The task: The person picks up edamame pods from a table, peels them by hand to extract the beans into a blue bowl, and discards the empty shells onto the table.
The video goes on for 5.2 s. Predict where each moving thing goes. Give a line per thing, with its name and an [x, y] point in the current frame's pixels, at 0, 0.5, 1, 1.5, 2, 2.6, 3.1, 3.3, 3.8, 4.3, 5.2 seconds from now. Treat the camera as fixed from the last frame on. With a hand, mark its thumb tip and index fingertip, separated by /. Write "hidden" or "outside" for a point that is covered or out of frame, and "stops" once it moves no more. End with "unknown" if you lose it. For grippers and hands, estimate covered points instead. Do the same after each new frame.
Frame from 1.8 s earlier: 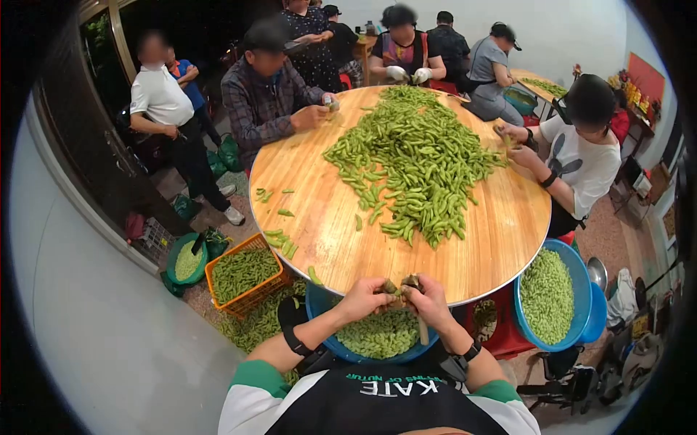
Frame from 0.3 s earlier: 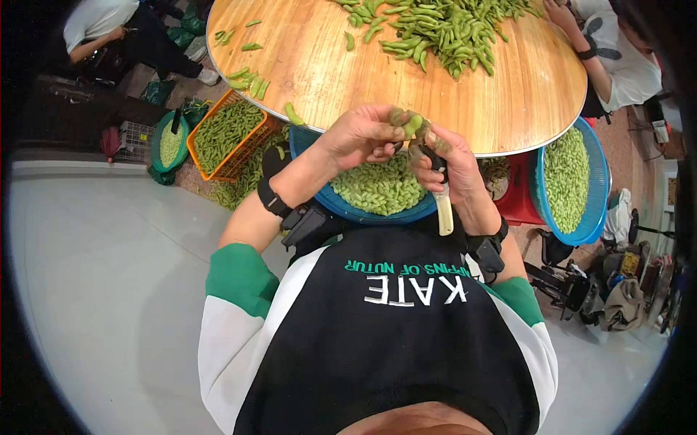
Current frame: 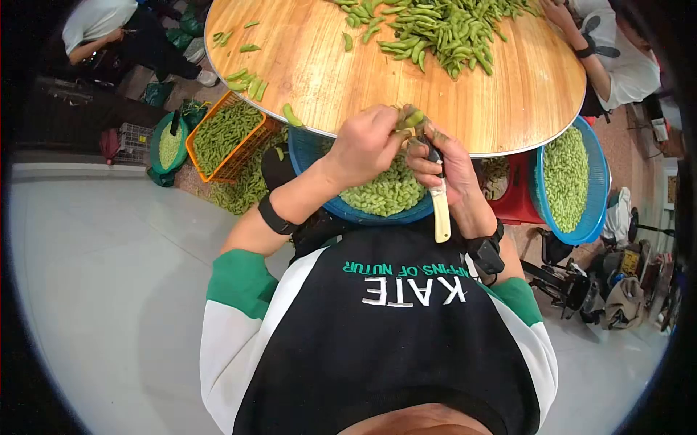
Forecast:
small knife with cream handle: [439, 201] [434, 183] [440, 172] [446, 161] [443, 162] [434, 180] [439, 191] [438, 197] [436, 181] hidden hidden
green edamame pod: [413, 120] [411, 120] [372, 161] hidden hidden hidden hidden hidden hidden hidden hidden
green edamame pod: hidden hidden hidden [386, 46] [419, 70] [416, 101] [420, 109] [418, 112] [415, 117] [406, 151] [389, 173]
left hand: [400, 132]/[396, 122] [400, 129]/[404, 128] [354, 167]/[358, 160] [382, 45]/[382, 45] [411, 84]/[409, 81] [410, 112]/[408, 105] [412, 117]/[409, 107] [409, 122]/[406, 112] [402, 130]/[397, 131] [398, 168]/[392, 165] [378, 183]/[378, 172]
right hand: [432, 126]/[413, 119] [419, 133]/[417, 115] [409, 162]/[406, 148] [439, 111]/[428, 102] [444, 107]/[430, 96] [432, 117]/[417, 110] [438, 124]/[423, 119] [435, 126]/[422, 122] [419, 135]/[423, 114] [413, 160]/[416, 142] [404, 179]/[406, 164]

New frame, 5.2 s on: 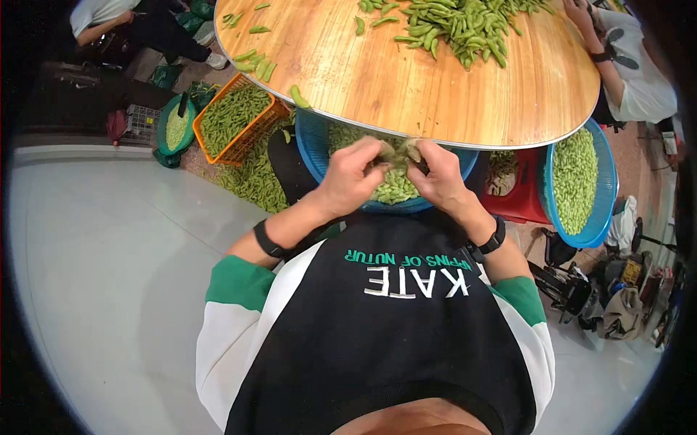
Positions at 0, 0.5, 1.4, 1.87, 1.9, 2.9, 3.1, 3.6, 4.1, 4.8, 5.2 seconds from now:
small knife with cream handle: hidden [436, 156] [444, 175] [452, 186] [452, 186] [442, 188] [449, 193] [467, 212] [485, 183] [479, 148] [476, 148]
green edamame pod: [396, 159] [272, 53] stops
green edamame pod: hidden hidden [427, 98] [432, 105] [431, 107] [424, 105] [421, 115] [432, 154] hidden hidden hidden
left hand: [384, 169]/[385, 158] [402, 41]/[405, 34] [417, 102]/[413, 105] [419, 105]/[423, 107] [421, 109]/[423, 108] [418, 106]/[426, 112] [420, 116]/[429, 117] [407, 167]/[407, 151] [442, 126]/[443, 114] [323, 72]/[304, 52] [418, 33]/[415, 23]
right hand: [411, 166]/[414, 150] [416, 152]/[416, 140] [443, 118]/[427, 112] [449, 120]/[432, 112] [448, 120]/[432, 111] [433, 134]/[420, 129] [430, 140]/[419, 131] [451, 169]/[437, 148] [509, 139]/[500, 119] [486, 98]/[478, 79] [482, 96]/[474, 79]

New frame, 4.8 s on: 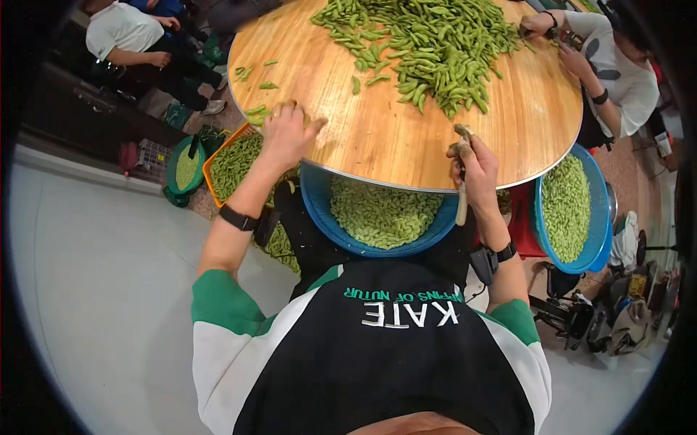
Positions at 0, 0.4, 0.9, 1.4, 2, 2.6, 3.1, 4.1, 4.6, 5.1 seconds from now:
small knife with cream handle: [462, 191] [459, 192] [459, 196] [458, 197] [429, 214] [434, 219] [432, 216] [428, 227] hidden hidden
green edamame pod: hidden hidden hidden [367, 91] [407, 151] [404, 155] [410, 144] [406, 154] [407, 171] [379, 203]
left hand: [323, 129]/[308, 111] [406, 90]/[404, 80] [408, 95]/[401, 90] [374, 104]/[373, 103] [406, 156]/[405, 147] [408, 159]/[413, 159] [402, 156]/[400, 160] [397, 164]/[395, 163] [392, 178]/[386, 177] [378, 219]/[369, 212]
right hand: [465, 145]/[458, 128] [462, 144]/[454, 129] [461, 146]/[454, 132] [459, 148]/[453, 135] [422, 169]/[411, 153] [421, 166]/[408, 162] [426, 163]/[412, 160] [421, 166]/[405, 156] [411, 176]/[415, 156] [388, 208]/[391, 194]

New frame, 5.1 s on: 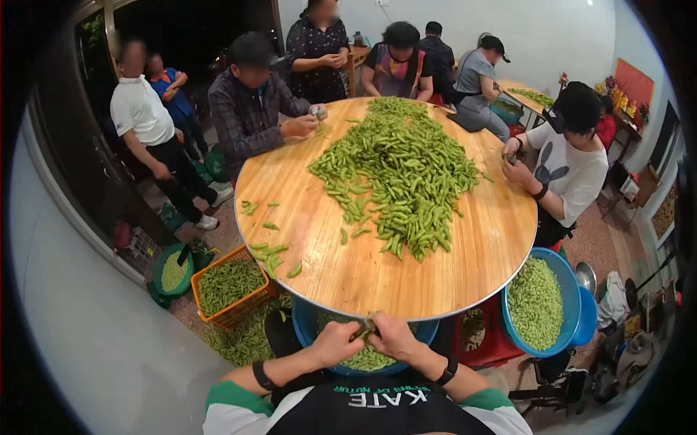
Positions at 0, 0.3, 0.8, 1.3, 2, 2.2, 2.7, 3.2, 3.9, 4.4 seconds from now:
small knife with cream handle: hidden hidden [417, 316] [414, 318] [412, 318] [411, 321] [405, 338] [411, 342] [407, 348] [400, 318]
green edamame pod: hidden hidden hidden [381, 256] [384, 264] [383, 258] [389, 289] [391, 297] [390, 297] [386, 314]
left hand: [363, 342]/[355, 337] [285, 324]/[286, 320] [388, 251]/[383, 242] [377, 260]/[371, 252] [379, 263]/[374, 256] [376, 267]/[374, 263] [384, 298]/[386, 290] [386, 304]/[385, 301] [381, 304]/[382, 309] [380, 321]/[379, 318]
right hand: [371, 334]/[372, 323] [372, 341]/[370, 330] [412, 279]/[410, 281] [414, 282]/[410, 284] [412, 283]/[407, 275] [406, 285]/[398, 276] [401, 300]/[388, 298] [402, 304]/[393, 309] [399, 307]/[387, 299] [389, 315]/[393, 298]

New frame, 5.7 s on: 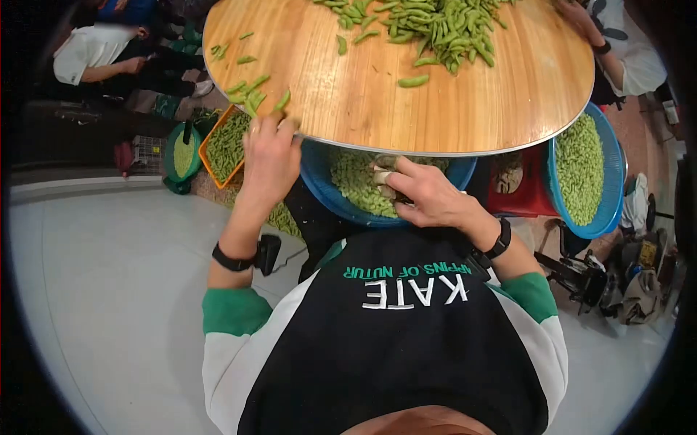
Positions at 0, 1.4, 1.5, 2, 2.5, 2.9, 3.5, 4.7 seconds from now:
small knife with cream handle: [401, 197] [431, 184] [430, 186] [446, 208] [444, 209] [434, 160] hidden hidden
green edamame pod: [413, 82] [409, 114] [409, 115] [418, 128] [414, 130] [413, 139] [403, 164] [393, 168]
left hand: [292, 132]/[293, 120] [399, 130]/[400, 121] [400, 129]/[399, 121] [409, 146]/[406, 141] [403, 143]/[406, 154] [395, 159]/[390, 157] [389, 178]/[389, 174] [381, 185]/[382, 182]
right hand: [400, 202]/[388, 184] [426, 129]/[411, 126] [423, 130]/[407, 128] [440, 144]/[422, 140] [429, 152]/[415, 145] [413, 152]/[422, 121] [406, 174]/[412, 160] [399, 180]/[399, 161]

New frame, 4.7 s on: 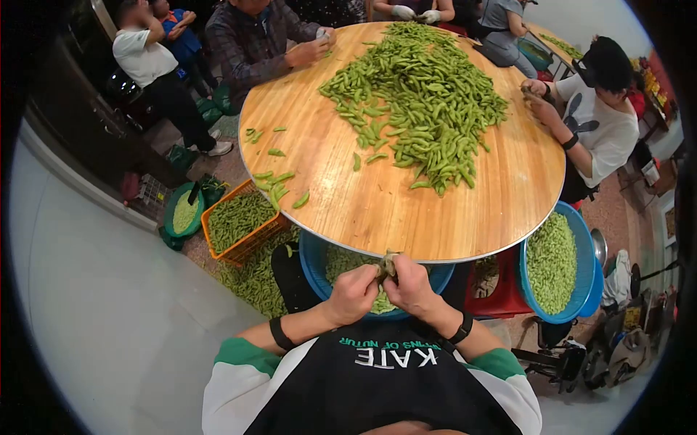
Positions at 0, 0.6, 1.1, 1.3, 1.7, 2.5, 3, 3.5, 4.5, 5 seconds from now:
small knife with cream handle: hidden [388, 285] [417, 280] [414, 288] [407, 299] [405, 299] [410, 300] [410, 304] [419, 295] [423, 290]
green edamame pod: [404, 164] [404, 164] [405, 167] [400, 175] [389, 213] [388, 238] [391, 244] [390, 244] [381, 262] hidden
left hand: [374, 280]/[376, 277] [301, 247]/[312, 241] [396, 167]/[394, 163] [393, 178]/[391, 174] [381, 218]/[384, 213] [379, 246]/[380, 247] [380, 249]/[386, 245] [382, 251]/[381, 244] [374, 270]/[373, 267] [358, 222]/[362, 215]
right hand: [388, 278]/[390, 263] [384, 285]/[379, 275] [408, 249]/[393, 241] [400, 255]/[385, 252] [388, 263]/[374, 259] [401, 251]/[388, 251] [401, 253]/[391, 254] [404, 252]/[392, 248] [386, 261]/[390, 251] [391, 283]/[379, 265]

